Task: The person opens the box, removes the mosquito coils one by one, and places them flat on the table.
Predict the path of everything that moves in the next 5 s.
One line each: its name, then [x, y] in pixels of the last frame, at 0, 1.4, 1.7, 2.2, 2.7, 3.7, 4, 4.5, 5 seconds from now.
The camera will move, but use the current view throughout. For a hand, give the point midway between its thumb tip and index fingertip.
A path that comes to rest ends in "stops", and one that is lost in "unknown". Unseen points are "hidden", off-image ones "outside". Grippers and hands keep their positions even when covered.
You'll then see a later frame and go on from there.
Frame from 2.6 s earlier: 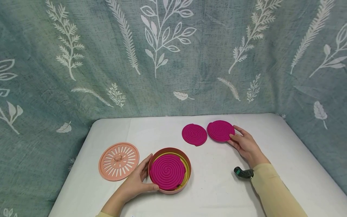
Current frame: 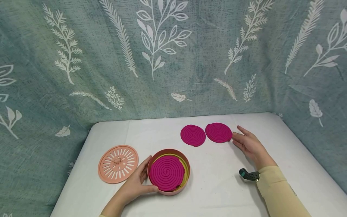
right hand: [237, 129] [238, 132] [236, 133] [230, 134] [221, 136] [205, 141] [197, 142] [185, 146] [176, 150]

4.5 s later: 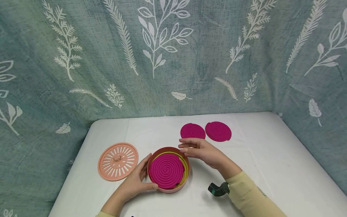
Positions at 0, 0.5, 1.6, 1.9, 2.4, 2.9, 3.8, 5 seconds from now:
right hand: [185, 144] [176, 148] [173, 151] [173, 150] [173, 148] [175, 147] [177, 147] [179, 156]

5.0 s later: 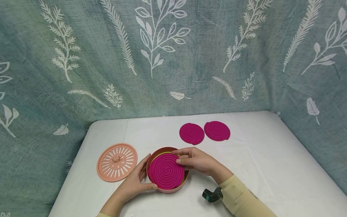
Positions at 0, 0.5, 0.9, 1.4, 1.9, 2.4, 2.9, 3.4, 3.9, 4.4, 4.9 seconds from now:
magenta spiral mosquito coil: [167, 171] [167, 171] [167, 171] [169, 168] [171, 164] [177, 160] [185, 156] [192, 153] [203, 148] [210, 146] [218, 144]
right hand: [178, 156] [178, 157] [179, 157] [180, 154] [183, 152] [189, 148] [198, 146] [205, 145] [216, 141] [224, 141] [232, 140]

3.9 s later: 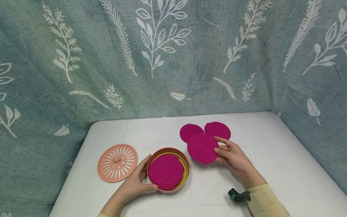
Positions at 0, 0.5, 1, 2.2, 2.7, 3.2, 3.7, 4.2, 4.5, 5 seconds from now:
magenta spiral mosquito coil: [203, 148] [210, 147] [218, 145] [237, 133] [243, 129] stops
right hand: [217, 142] [224, 141] [232, 140] [250, 130] [255, 128] [257, 129] [257, 129] [258, 128] [259, 127] [263, 127]

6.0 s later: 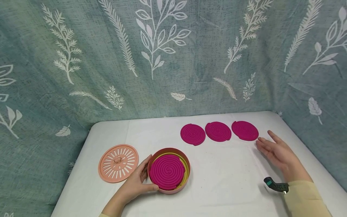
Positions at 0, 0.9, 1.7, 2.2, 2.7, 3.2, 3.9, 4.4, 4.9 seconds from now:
right hand: [267, 134] [249, 134] [228, 135] [218, 136] [209, 139] [198, 141] [184, 148] [176, 154] [172, 155]

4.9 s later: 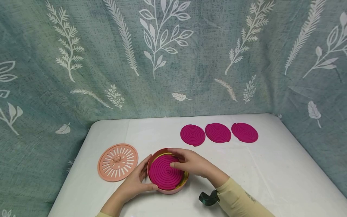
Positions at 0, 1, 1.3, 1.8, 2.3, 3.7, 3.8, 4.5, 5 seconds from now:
magenta spiral mosquito coil: [166, 172] [166, 171] [165, 170] [166, 170] [167, 170] [168, 167] [168, 167] [173, 162] [179, 160]
right hand: [172, 155] [174, 151] [175, 151] [176, 151] [177, 153] [180, 154] [180, 154] [187, 151] [192, 149]

